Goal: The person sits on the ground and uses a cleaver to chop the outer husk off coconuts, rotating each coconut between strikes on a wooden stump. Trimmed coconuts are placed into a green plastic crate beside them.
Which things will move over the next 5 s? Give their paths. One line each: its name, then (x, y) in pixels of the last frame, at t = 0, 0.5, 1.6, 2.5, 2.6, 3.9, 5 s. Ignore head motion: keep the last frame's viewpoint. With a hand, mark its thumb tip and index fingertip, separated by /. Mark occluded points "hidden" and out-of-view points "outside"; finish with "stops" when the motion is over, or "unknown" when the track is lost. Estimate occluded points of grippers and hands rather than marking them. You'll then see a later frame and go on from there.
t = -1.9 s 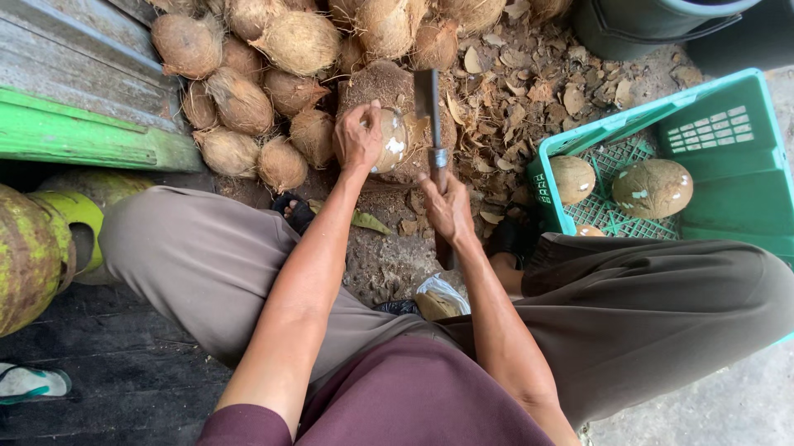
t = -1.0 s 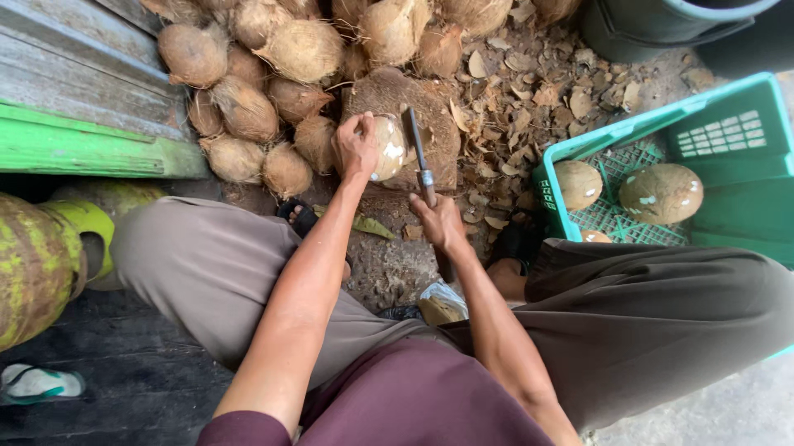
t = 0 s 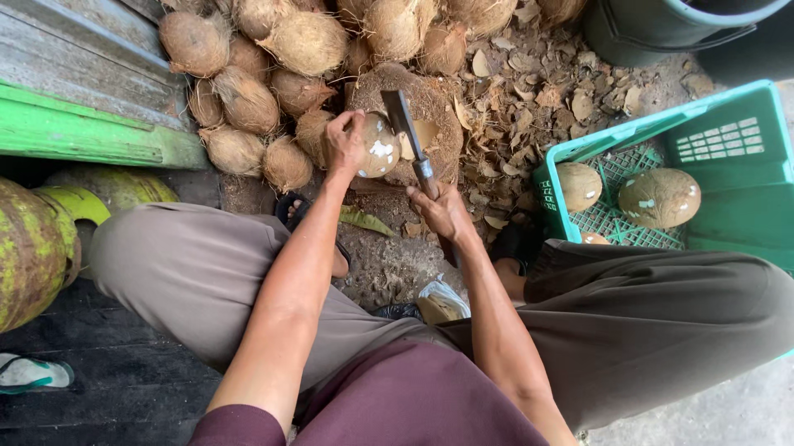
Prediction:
cleaver with wooden handle: (422, 166) (419, 169) (431, 152) (436, 171) (436, 170) (406, 158) (503, 134)
smooth peeled coconut: (373, 145) (381, 144) (391, 146) (538, 162) (593, 183) (671, 245) (671, 245)
fibrous brown coconut: (287, 165) (287, 165) (287, 165) (287, 165) (287, 165) (289, 152) (410, 140)
left hand: (358, 106)/(361, 119) (373, 106)/(374, 116) (378, 109)/(381, 120) (580, 177)/(558, 137) (628, 211)/(607, 159) (297, 141)/(266, 158) (422, 120)/(393, 110)
right hand: (409, 191)/(428, 207) (410, 192)/(416, 204) (417, 178)/(425, 191) (423, 193)/(434, 204) (423, 192)/(435, 205) (399, 183)/(407, 194) (478, 158)/(488, 157)

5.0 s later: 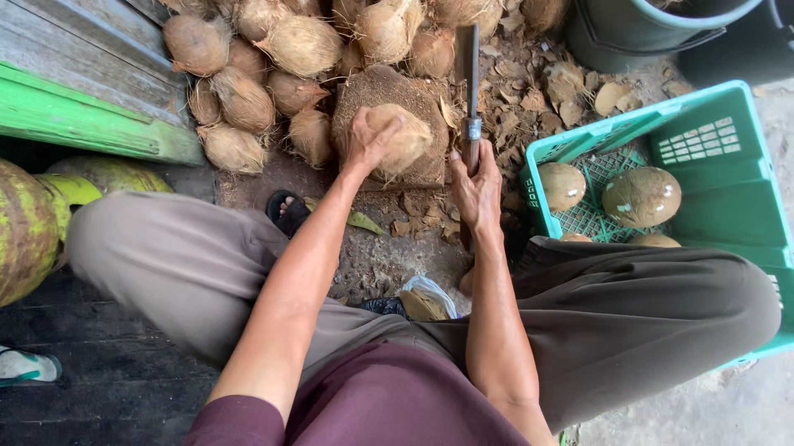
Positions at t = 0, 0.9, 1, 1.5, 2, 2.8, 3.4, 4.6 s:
cleaver with wooden handle: (474, 128) (461, 166) (427, 174) (500, 144) (420, 173) (496, 120) (431, 160) (438, 141)
fibrous brown coconut: (393, 139) (392, 138) (385, 137) (395, 131) (376, 126) (385, 126) stops
left hand: (404, 119)/(378, 110) (374, 107)/(372, 122) (379, 103)/(372, 116) (381, 93)/(385, 99) (367, 102)/(369, 116) (371, 98)/(371, 104) (373, 98)/(376, 103) (368, 92)/(375, 105)
right hand: (451, 150)/(461, 150) (433, 168)/(434, 182) (412, 191)/(417, 203) (448, 160)/(447, 178) (405, 196)/(406, 205) (445, 146)/(445, 171) (407, 161)/(412, 181) (417, 164)/(420, 178)

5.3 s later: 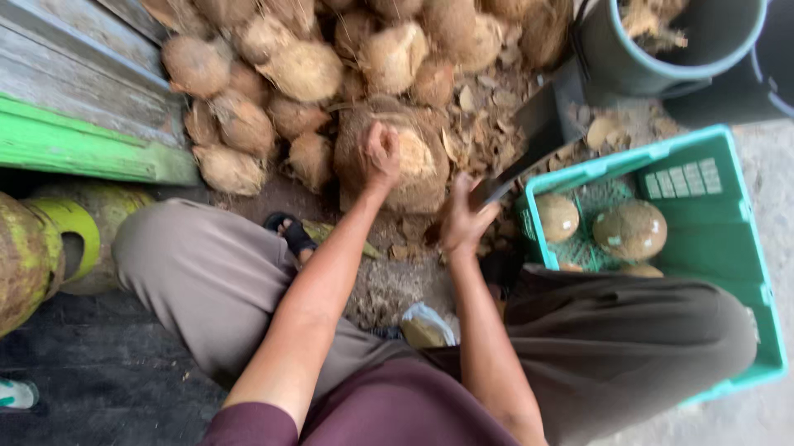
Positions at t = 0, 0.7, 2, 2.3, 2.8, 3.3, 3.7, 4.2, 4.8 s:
cleaver with wooden handle: (502, 177) (463, 172) (500, 165) (442, 183) (431, 195) (430, 184) (422, 200) (428, 194) (473, 166)
fibrous brown coconut: (398, 155) (398, 156) (398, 159) (390, 160) (386, 163) (383, 164) (381, 148) (381, 150) (374, 158)
left hand: (394, 128)/(386, 140) (390, 128)/(385, 140) (387, 131)/(385, 137) (390, 134)/(384, 131) (399, 143)/(383, 125) (397, 149)/(373, 139) (386, 120)/(370, 137) (384, 121)/(363, 129) (376, 141)/(360, 133)
right hand: (463, 186)/(464, 208) (435, 195)/(432, 201) (454, 185)/(455, 207) (420, 202)/(424, 215) (415, 214)/(419, 227) (412, 207)/(419, 217) (403, 211)/(404, 223) (406, 216)/(409, 225) (435, 191)/(436, 214)

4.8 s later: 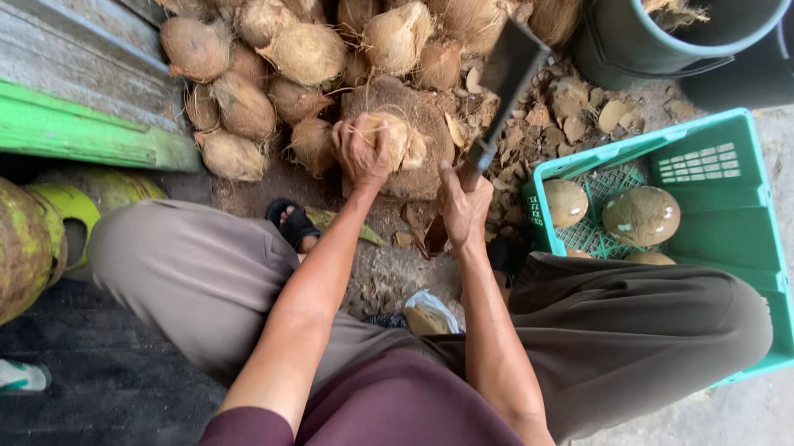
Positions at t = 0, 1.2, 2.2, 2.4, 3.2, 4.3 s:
cleaver with wooden handle: (483, 149) (418, 184) (431, 151) stops
fibrous brown coconut: (380, 141) (375, 139) (358, 157) (359, 157) (350, 167) (371, 151)
tuft of coconut husk: (413, 149) hidden (398, 173) (397, 173) hidden (666, 13)
left hand: (381, 123)/(365, 115) (381, 118)/(366, 110) (354, 139)/(352, 125) (345, 139)/(349, 127) (340, 146)/(327, 133) (398, 161)/(371, 118)
right hand: (442, 175)/(443, 199) (403, 205)/(408, 217) (426, 184)/(446, 158) (431, 167)/(448, 145) (354, 205)/(351, 206) (722, 25)/(708, 34)

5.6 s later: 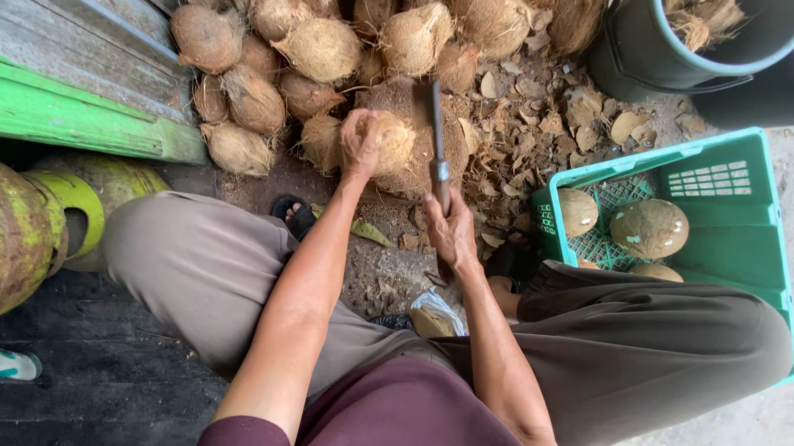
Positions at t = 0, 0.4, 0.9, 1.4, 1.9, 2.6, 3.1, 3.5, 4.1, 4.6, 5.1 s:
cleaver with wooden handle: (440, 170) (434, 177) (429, 182) (497, 175) (480, 189) (476, 175) (462, 184) (443, 181) (462, 175) (478, 173) (470, 183)
fibrous brown coconut: (383, 142) (384, 143) (380, 142) (403, 148) (404, 149) (404, 150) (405, 149) (400, 153) (404, 150) stops
left hand: (372, 113)/(377, 119) (374, 114)/(376, 119) (379, 121)/(367, 116) (388, 110)/(388, 133) (393, 116)/(394, 129) (395, 113)/(393, 132) (397, 113)/(393, 129) (398, 111)/(392, 131) (403, 121)/(396, 134) (396, 110)/(398, 130) (395, 109)/(395, 128)
right hand: (428, 194)/(434, 203) (421, 195)/(426, 208) (424, 209)/(432, 217) (469, 204)/(473, 203) (450, 197)/(456, 209) (447, 198)/(451, 206) (445, 196)/(446, 210) (427, 201)/(439, 219) (445, 193)/(448, 207) stops

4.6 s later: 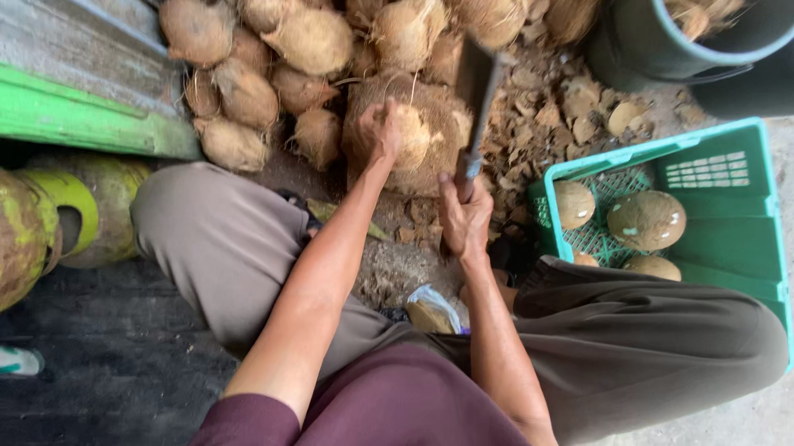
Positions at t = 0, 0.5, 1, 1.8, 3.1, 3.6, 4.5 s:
cleaver with wooden handle: (470, 164) (463, 174) (445, 179) (469, 166) (447, 181) (436, 182) (436, 178)
right hand: (441, 182)/(445, 201) (441, 185)/(442, 200) (427, 185)/(434, 206) (446, 184)/(450, 204) (429, 186)/(430, 193) (421, 191)/(431, 208) (423, 190)/(426, 201)

